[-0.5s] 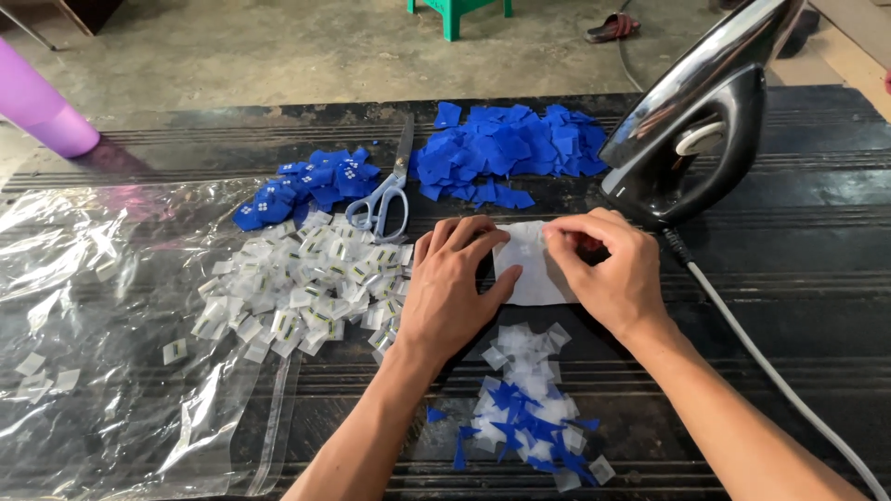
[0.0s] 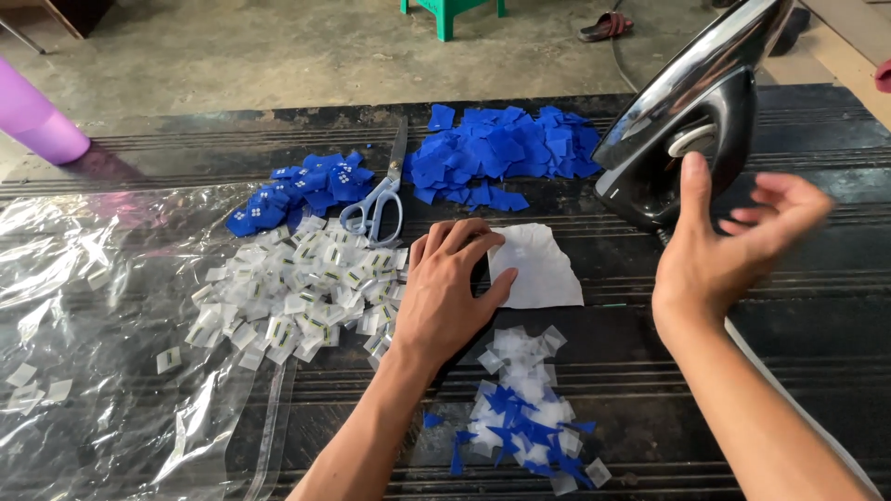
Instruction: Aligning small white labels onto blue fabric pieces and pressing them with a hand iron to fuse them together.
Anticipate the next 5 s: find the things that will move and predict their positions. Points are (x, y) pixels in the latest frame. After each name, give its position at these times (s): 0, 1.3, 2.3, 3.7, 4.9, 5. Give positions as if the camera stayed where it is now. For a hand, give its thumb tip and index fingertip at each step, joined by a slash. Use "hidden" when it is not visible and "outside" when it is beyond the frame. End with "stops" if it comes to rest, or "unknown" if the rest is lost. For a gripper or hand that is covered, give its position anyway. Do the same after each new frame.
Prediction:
black and chrome clothes iron: (685, 122) (667, 264) (668, 262) (684, 109) (680, 134) (680, 134)
left hand: (513, 272)/(503, 243) (515, 277)/(504, 247) (516, 275)/(503, 247) (514, 275)/(501, 247) (514, 327)/(521, 265) (508, 323)/(519, 269)
right hand: (700, 158)/(765, 183) (600, 209)/(678, 232) (598, 212)/(675, 236) (774, 83)/(742, 117) (580, 233)/(590, 219) (572, 239)/(579, 226)

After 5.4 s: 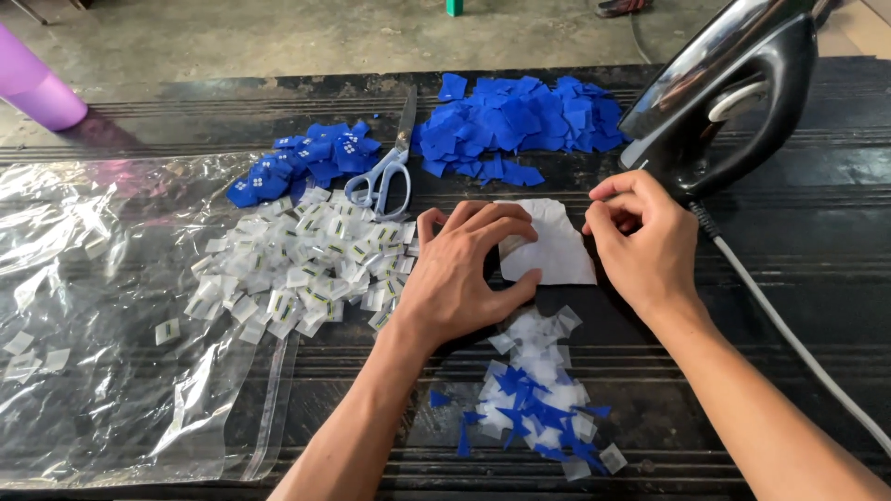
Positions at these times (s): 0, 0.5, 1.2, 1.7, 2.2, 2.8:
white pressing sheet: (548, 244) (541, 236) (520, 201) (480, 183) (447, 189) (447, 189)
left hand: (537, 282)/(532, 245) (537, 280)/(530, 261) (496, 217)/(493, 214) (476, 214)/(479, 206) (461, 221)/(454, 208) (477, 221)/(453, 183)
right hand: (595, 210)/(593, 204) (607, 204)/(598, 200) (549, 234)/(537, 233) (545, 236)/(538, 232) (544, 232)/(535, 234) (541, 226)/(541, 227)

